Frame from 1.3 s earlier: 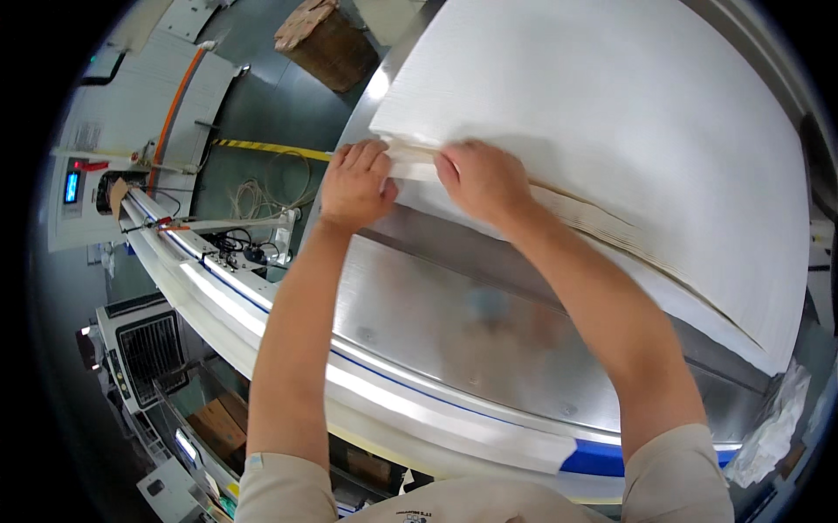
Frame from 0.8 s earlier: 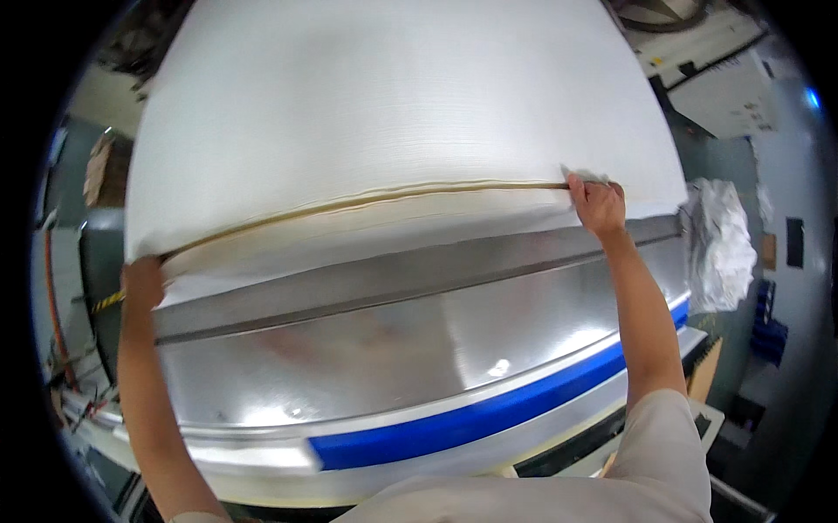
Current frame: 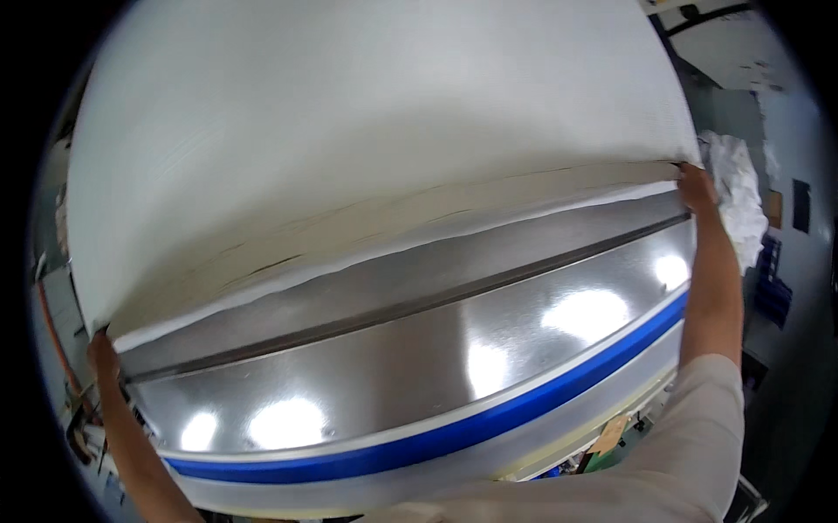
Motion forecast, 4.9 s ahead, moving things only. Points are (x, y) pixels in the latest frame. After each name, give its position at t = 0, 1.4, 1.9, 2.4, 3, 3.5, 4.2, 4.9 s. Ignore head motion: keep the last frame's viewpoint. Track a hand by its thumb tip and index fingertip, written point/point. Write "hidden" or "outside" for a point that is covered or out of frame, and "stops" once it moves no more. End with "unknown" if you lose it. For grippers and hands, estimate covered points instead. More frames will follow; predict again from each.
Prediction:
long folded stack of white sheets: (399, 218) (374, 461) (483, 437) (482, 430) (98, 394) stops
left hand: (102, 334)/(103, 325) (189, 466)/(186, 465) (185, 457)/(180, 446) (215, 455)/(209, 443) (359, 511)/(355, 502) (292, 521)/(286, 513) (292, 491)/(298, 491) (183, 485)/(185, 481)
right hand: (684, 174)/(679, 165) (683, 327)/(683, 326) (688, 333)/(688, 326) (692, 328)/(695, 324) (399, 477)/(400, 476) outside/(291, 518) (207, 517)/(207, 511) (154, 492)/(154, 489)

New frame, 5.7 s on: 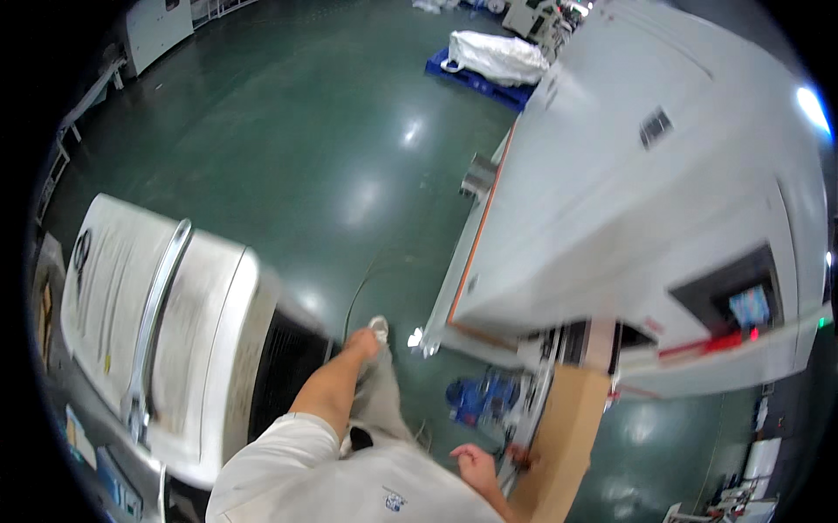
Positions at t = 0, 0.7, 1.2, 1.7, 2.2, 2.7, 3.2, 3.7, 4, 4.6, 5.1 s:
left hand: (372, 341)/(369, 338) (362, 246)/(361, 252) (338, 217)/(341, 227) (364, 302)/(363, 304) (415, 437)/(413, 432) (419, 513)/(412, 509) outside outside outside outside unknown
right hand: (463, 454)/(454, 451) (435, 244)/(431, 247) (348, 202)/(354, 208) (350, 275)/(355, 274) (376, 421)/(376, 417) (351, 514)/(353, 504) outside outside outside unknown

